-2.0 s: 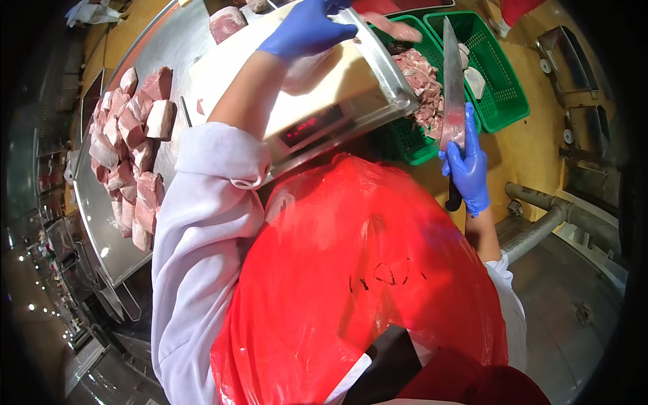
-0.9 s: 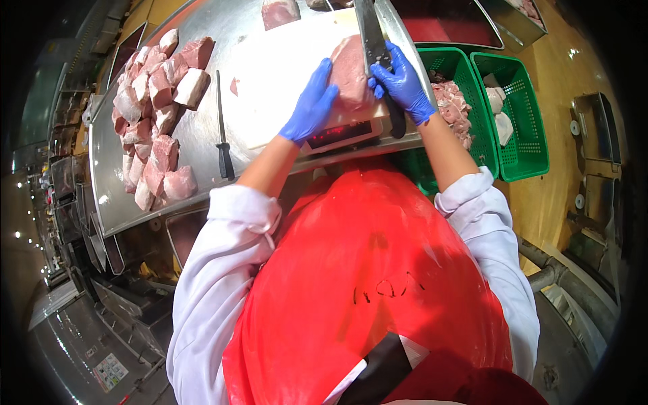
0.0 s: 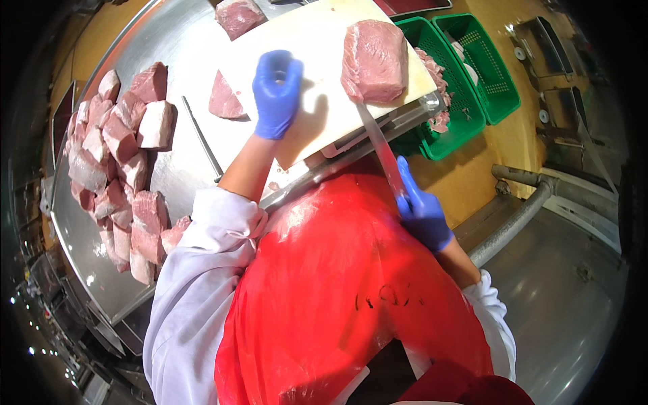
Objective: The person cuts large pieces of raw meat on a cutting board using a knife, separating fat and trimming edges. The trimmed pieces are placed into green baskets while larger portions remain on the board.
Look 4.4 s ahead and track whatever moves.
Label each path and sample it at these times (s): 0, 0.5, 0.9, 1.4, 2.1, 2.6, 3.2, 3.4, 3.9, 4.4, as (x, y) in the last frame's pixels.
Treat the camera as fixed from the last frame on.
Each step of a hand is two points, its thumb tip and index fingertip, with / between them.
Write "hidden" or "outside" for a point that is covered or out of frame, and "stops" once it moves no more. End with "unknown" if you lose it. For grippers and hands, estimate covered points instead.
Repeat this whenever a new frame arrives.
large black-handled knife: (388, 162) (346, 53) (382, 113) (437, 161) (340, 72) (464, 151) (483, 131) (473, 105) (378, 22) (368, 77)
pink block of pork: (376, 62) (374, 55) (374, 61) (374, 61) (372, 54) (380, 65) (362, 69) (347, 76) (363, 70) (372, 75)
thin strip of meat trimming: hidden hidden (348, 91) (333, 82) (332, 85) (316, 20) hidden hidden hidden hidden
left hand: (298, 63)/(295, 57) (343, 84)/(335, 85) (338, 87)/(332, 87) (312, 70)/(311, 68) (325, 79)/(319, 76) (318, 8)/(316, 5) (389, 52)/(384, 37) (339, 46)/(314, 49) (332, 74)/(325, 72) (277, 76)/(275, 77)
right hand: (405, 195)/(406, 159) (370, 93)/(362, 50) (429, 166)/(398, 120) (452, 194)/(449, 164) (364, 107)/(349, 65) (463, 186)/(476, 154) (477, 157)/(492, 130) (471, 133)/(479, 105) (372, 33)/(369, 10) (379, 103)/(380, 58)

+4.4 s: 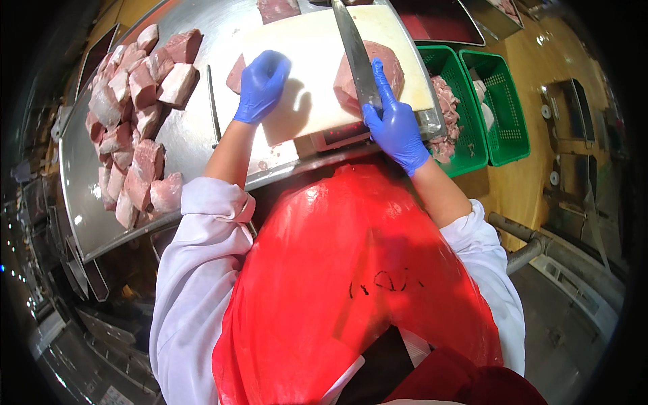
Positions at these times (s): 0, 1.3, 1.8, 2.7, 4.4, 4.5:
large black-handled knife: (364, 79) (390, 92) (352, 154) (487, 150) (391, 118) (393, 119)
left hand: (286, 64)/(285, 65) (349, 87)/(347, 82) (318, 79)/(318, 78) (384, 95)/(404, 61) (347, 106)/(344, 108) (347, 107)/(344, 109)
right hand: (370, 105)/(378, 64) (380, 107)/(410, 74) (366, 187)/(369, 140) (475, 165)/(501, 143) (409, 137)/(397, 107) (414, 138)/(401, 109)

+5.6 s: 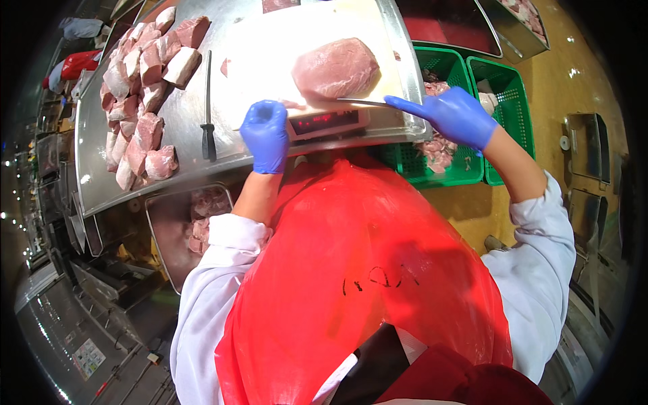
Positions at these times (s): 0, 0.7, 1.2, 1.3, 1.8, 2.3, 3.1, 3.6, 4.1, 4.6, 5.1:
large black-handled knife: (383, 103) (492, 163) (503, 193) (504, 188) (475, 176) (464, 163) (466, 140) (470, 129) (447, 116) (344, 50) (313, 44)
pink block of pork: (335, 71) (358, 71) (439, 54) (503, 59) hidden hidden hidden hidden hidden hidden hidden
fat-capped chunk of pork: (280, 4) (280, 4) (280, 4) (280, 4) outside (289, 3) (333, 54) (324, 51) (331, 54) (326, 57) (341, 52)
left hand: (279, 104)/(277, 104) (362, 83)/(359, 45) (444, 37)/(447, 44) (494, 24)/(484, 20) outside (291, 2)/outside (307, 53)/(302, 8) (256, 7)/(280, 18) (291, 47)/(289, 50) (284, 57)/(283, 48) (274, 48)/(271, 45)
right hand: (433, 114)/(388, 99) (478, 183)/(499, 161) (488, 206)/(510, 194) (488, 203)/(510, 192) (463, 187)/(488, 176) (449, 177)/(478, 165) (455, 162)/(478, 140) (460, 154)/(482, 129) (438, 145)/(459, 113) (340, 67)/(356, 35) (306, 43)/(326, 17)

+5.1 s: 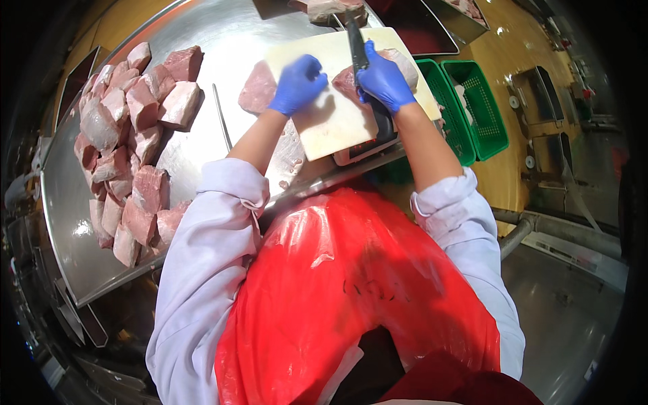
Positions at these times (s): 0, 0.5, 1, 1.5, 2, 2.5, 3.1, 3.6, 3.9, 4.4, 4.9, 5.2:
large black-handled knife: (362, 71) (393, 146) (344, 69) (390, 136) (473, 138) (409, 78) (393, 64) (357, 70) (398, 106) (372, 89) (430, 132) (444, 104)
fat-capped chunk of pork: (379, 76) (379, 76) (380, 74) (382, 84) (382, 84) (368, 80) (372, 75) (383, 71) (384, 74) (385, 71) (432, 79) (432, 79)
left hand: (322, 74)/(316, 71) (331, 67)/(320, 68) (335, 89)/(329, 87) (315, 79)/(306, 81) (422, 35)/(410, 22) (336, 69)/(327, 64) (351, 76)/(335, 80) (342, 81)/(338, 84) (339, 86)/(335, 89) (323, 94)/(320, 96) (418, 43)/(409, 40) (365, 33)/(360, 31)
right hand: (361, 70)/(369, 46) (409, 182)/(409, 137) (344, 86)/(354, 59) (419, 177)/(403, 139) (464, 170)/(482, 144) (407, 85)/(406, 78) (391, 73)/(387, 61) (376, 90)/(362, 55) (427, 126)/(403, 98) (401, 111)/(379, 84) (450, 155)/(443, 128) (440, 127)/(445, 94)

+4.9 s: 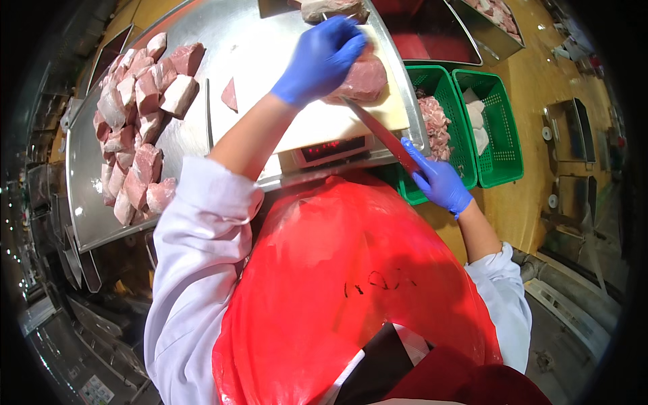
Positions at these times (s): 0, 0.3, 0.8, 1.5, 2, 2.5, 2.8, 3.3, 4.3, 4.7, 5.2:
large black-handled knife: (393, 144) (412, 112) (361, 67) (404, 154) (324, 92) (351, 107) (319, 77) (348, 129) (471, 138) (388, 112) (386, 110)
fat-capped chunk of pork: (356, 79) (356, 79) (341, 85) (350, 79) (349, 76) (347, 74) (354, 70) (354, 81) stops
slice of pork trimming: hidden hidden hidden hidden (322, 118) (330, 102) (317, 96) (325, 100) (350, 53) (141, 201) hidden
left hand: (353, 37)/(349, 35) (326, 32)/(328, 30) (279, 74)/(276, 64) (332, 103)/(310, 105) (311, 107)/(303, 109) (309, 97)/(302, 90) (312, 98)/(308, 94) (307, 95)/(303, 94) (342, 41)/(343, 37) (134, 198)/(134, 185) (189, 223)/(184, 227)
right hand: (417, 174)/(406, 140) (401, 138)/(416, 100) (366, 87)/(363, 48) (431, 181)/(421, 150) (351, 130)/(337, 94) (362, 141)/(361, 96) (316, 89)/(328, 59) (377, 172)/(356, 126) (455, 161)/(480, 138) (403, 136)/(403, 105) (420, 124)/(398, 106)

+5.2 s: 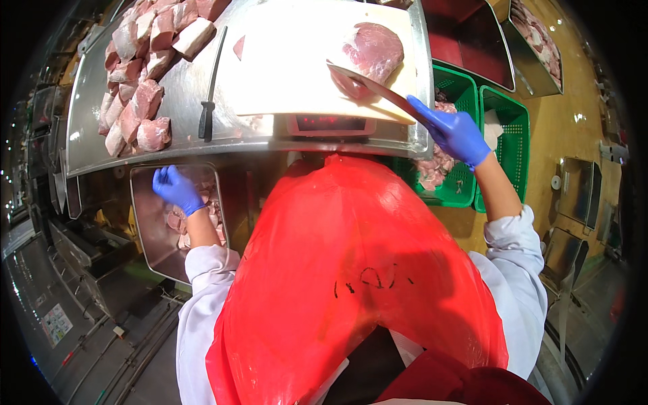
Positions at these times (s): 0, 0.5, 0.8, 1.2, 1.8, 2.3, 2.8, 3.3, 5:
large black-handled knife: (397, 99) (430, 93) (360, 71) (387, 104) (338, 73) (432, 135) (482, 169) (496, 214) (479, 150)
fat-capped chunk of pork: (367, 59) (368, 57) (369, 54) (365, 56) (367, 56) (363, 58) (383, 52) (438, 60) hidden
long pork loin: hidden hidden hidden hidden hidden hidden hidden outside (329, 55)
thin strip of meat trimming: hidden hidden hidden (346, 92) (335, 99) (276, 90) hidden hidden hidden
left hand: (168, 166)/(164, 169) (358, 79)/(345, 87) (346, 86)/(344, 92) (338, 89)/(336, 94) (321, 99)/(319, 102) (275, 85)/(275, 84) (406, 82)/(389, 38) (444, 57)/(442, 49) (300, 90)/(287, 31)
right hand: (429, 124)/(410, 98) (440, 128)/(443, 90) (385, 101)/(373, 68) (432, 132)/(400, 106) (385, 106)/(353, 74) (467, 165)/(448, 137) (468, 191)/(492, 170) (478, 224)/(504, 219) (463, 178)/(489, 158)

